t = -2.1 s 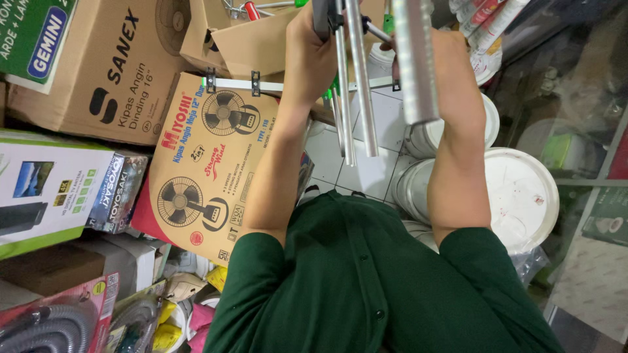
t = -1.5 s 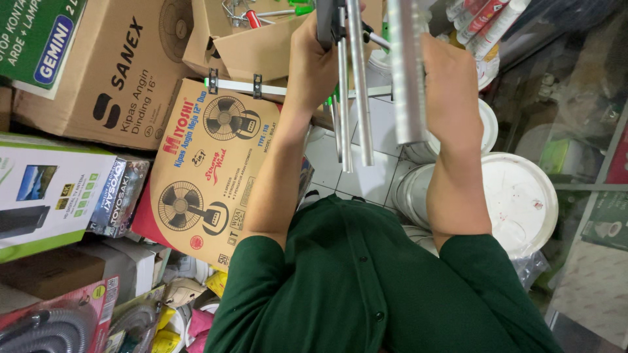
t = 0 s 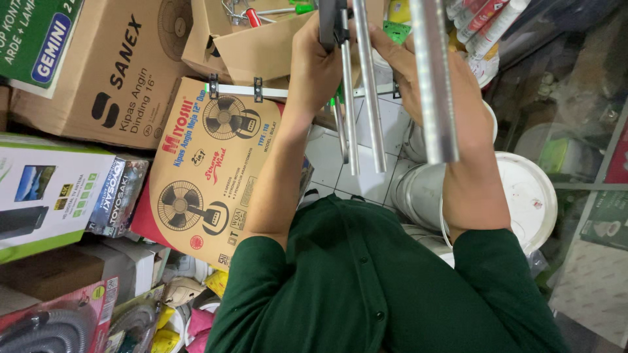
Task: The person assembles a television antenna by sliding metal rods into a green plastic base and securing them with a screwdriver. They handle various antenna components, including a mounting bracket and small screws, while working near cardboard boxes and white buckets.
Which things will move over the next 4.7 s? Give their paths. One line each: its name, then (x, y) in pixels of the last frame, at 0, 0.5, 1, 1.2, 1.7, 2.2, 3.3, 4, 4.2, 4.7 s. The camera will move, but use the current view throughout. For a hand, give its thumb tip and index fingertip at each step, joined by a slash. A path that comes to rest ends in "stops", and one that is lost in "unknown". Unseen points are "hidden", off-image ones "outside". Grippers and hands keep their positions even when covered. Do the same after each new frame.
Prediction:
TV antenna with green plastic base: (347, 69) (295, 67) (282, 47) (274, 55) (243, 25) (248, 34) (298, 53) (307, 59) stops
screwdriver with stars-and-stripes handle: (252, 16) (252, 16) (252, 16) (252, 16) (252, 16) (267, 21) (390, 8) (393, 19) stops
black plastic rod clip: (342, 29) (309, 23) (280, 19) (264, 38) (239, 21) (246, 15) (294, 10) (311, 21) stops
left hand: (351, 30)/(358, 20) (301, 7)/(312, 1) (276, 13)/(279, 7) (262, 31)/(266, 30) (235, 10)/(242, 24) (241, 7)/(252, 14) (287, 5)/outside (308, 12)/(323, 6) stops
right hand: (400, 62)/(372, 27) outside outside outside (323, 13)/(321, 16) (275, 57)/(266, 48) (421, 45)/(397, 12) (421, 56)/(399, 25) stops

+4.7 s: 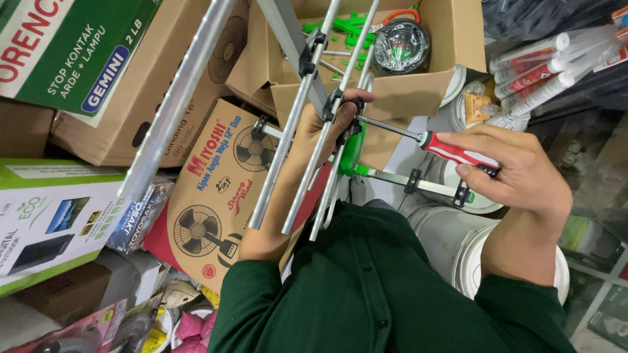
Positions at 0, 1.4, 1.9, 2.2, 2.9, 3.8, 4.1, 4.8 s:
TV antenna with green plastic base: (343, 147) (346, 150) (346, 149) (344, 152) (351, 153) (352, 154) (355, 157) (365, 166)
screwdriver with stars-and-stripes handle: (442, 147) (455, 121) (450, 119) (451, 114) (453, 122) (452, 119) (455, 122) (465, 136)
black plastic rod clip: (355, 112) (357, 111) (355, 110) (356, 111) (362, 115) (360, 113) (363, 116) (374, 123)
left hand: (354, 106)/(371, 99) (355, 102)/(367, 100) (354, 101)/(365, 98) (357, 101)/(367, 100) (363, 105)/(372, 105) (359, 103)/(370, 103) (363, 105)/(372, 106) (371, 115)/(380, 103)
right hand: (461, 165)/(445, 136) (482, 147)/(517, 99) (506, 118)/(503, 92) (482, 127)/(491, 118) (479, 122)/(493, 102) (484, 132)/(504, 103) (487, 140)/(509, 102) (494, 141)/(510, 121)

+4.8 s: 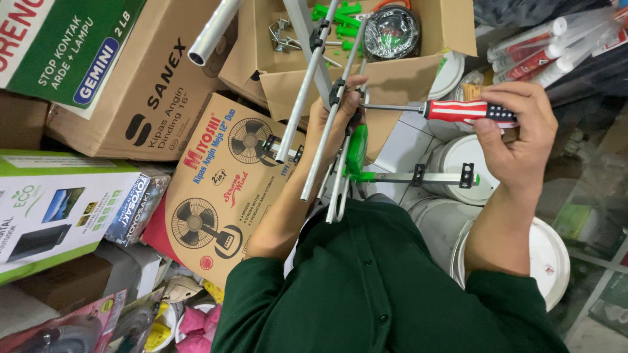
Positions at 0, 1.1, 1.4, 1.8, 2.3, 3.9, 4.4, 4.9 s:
TV antenna with green plastic base: (351, 147) (363, 149) (366, 153) (369, 159) (369, 169) (426, 108) (436, 107) (436, 122)
screwdriver with stars-and-stripes handle: (446, 111) (446, 131) (466, 122) (488, 112) (427, 115) (443, 121) (456, 108) (433, 134)
black plastic rod clip: (359, 104) (376, 103) (376, 102) (384, 112) (392, 129) hidden hidden hidden
left hand: (354, 95)/(365, 85) (376, 116)/(377, 91) (375, 115)/(377, 91) (382, 128)/(376, 97) (386, 147)/(378, 111) unknown
right hand: (475, 115)/(490, 95) (467, 144)/(470, 128) (487, 132)/(489, 113) (448, 127)/(445, 111) (401, 130)/(401, 118) (420, 124)/(422, 115) (431, 118)/(428, 115) (431, 106)/(429, 101)

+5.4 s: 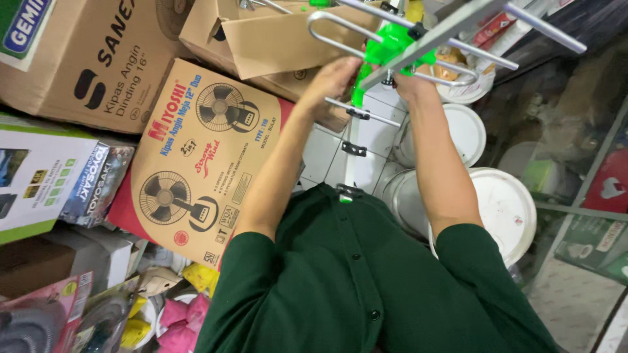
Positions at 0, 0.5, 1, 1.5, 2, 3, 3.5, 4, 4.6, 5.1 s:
TV antenna with green plastic base: (397, 49) (393, 40) (391, 38) (384, 34) (382, 29) (388, 23) (395, 11) (395, 13) (387, 16) (399, 22)
screwdriver with stars-and-stripes handle: (391, 78) (390, 73) (393, 70) (394, 65) (396, 60) (412, 23) (407, 32) (407, 33) (408, 37) (411, 45)
left hand: (352, 57)/(365, 57) (361, 52)/(372, 56) (362, 48)/(373, 53) (361, 48)/(370, 55) (361, 45)/(376, 55) (370, 40)/(386, 49) (370, 47)/(385, 55) (371, 47)/(384, 59) (367, 36)/(384, 63) (376, 48)/(381, 66)
right hand: (381, 45)/(376, 43) (383, 43)/(379, 41) (385, 47)/(385, 45) (378, 49)/(380, 46) (377, 42)/(380, 40) (388, 27)/(392, 28) (384, 37)/(396, 26) (386, 40)/(393, 38) (388, 39)/(395, 38) (386, 50)/(392, 47)

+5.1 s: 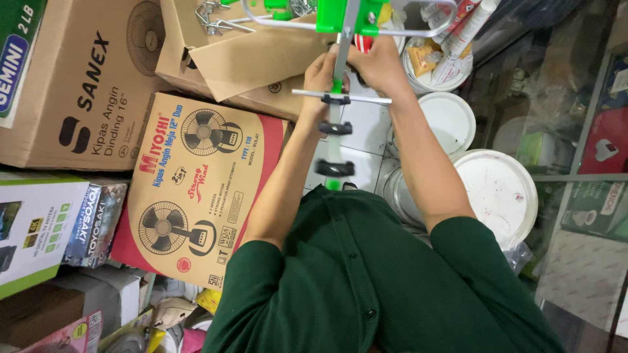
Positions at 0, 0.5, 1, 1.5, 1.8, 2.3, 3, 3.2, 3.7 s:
TV antenna with green plastic base: (349, 20) (388, 86) (396, 120) (367, 100) (352, 83) (353, 80) (305, 50) (308, 51) (328, 63)
screwdriver with stars-and-stripes handle: (364, 41) (366, 67) (368, 88) (357, 123) (353, 115) (360, 111) (447, 51) (467, 44) (423, 18)
black plastic rod clip: hidden (340, 82) (336, 90) (331, 98) (331, 96) (331, 91) (331, 84) (332, 87) (340, 104)
left hand: (333, 48)/(343, 65) (343, 95)/(341, 93) (347, 108)/(339, 103) (335, 106)/(336, 111) (332, 100)/(339, 108) (333, 97)/(337, 103) (322, 87)/(331, 101) (325, 89)/(333, 104) (331, 103)/(334, 114)
right hand: (341, 50)/(346, 45) (348, 89)/(351, 82) (351, 103)/(355, 95) (347, 100)/(348, 95) (343, 99)/(345, 91) (349, 100)/(349, 98) (463, 88)/(474, 53) (509, 61)/(518, 36) outside

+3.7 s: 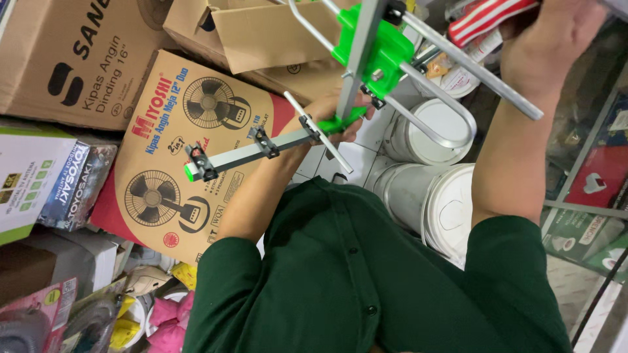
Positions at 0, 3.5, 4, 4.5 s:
TV antenna with green plastic base: (371, 54) (396, 74) (395, 80) (395, 80)
screwdriver with stars-and-stripes handle: (476, 24) (442, 34) (448, 37) (445, 47)
black plastic rod clip: (374, 99) (383, 113) stops
left hand: (366, 96)/(365, 108) (374, 112)/(370, 124) stops
right hand: outside (449, 38)/(445, 31) (460, 54)/(460, 34) (452, 54)/(454, 34)

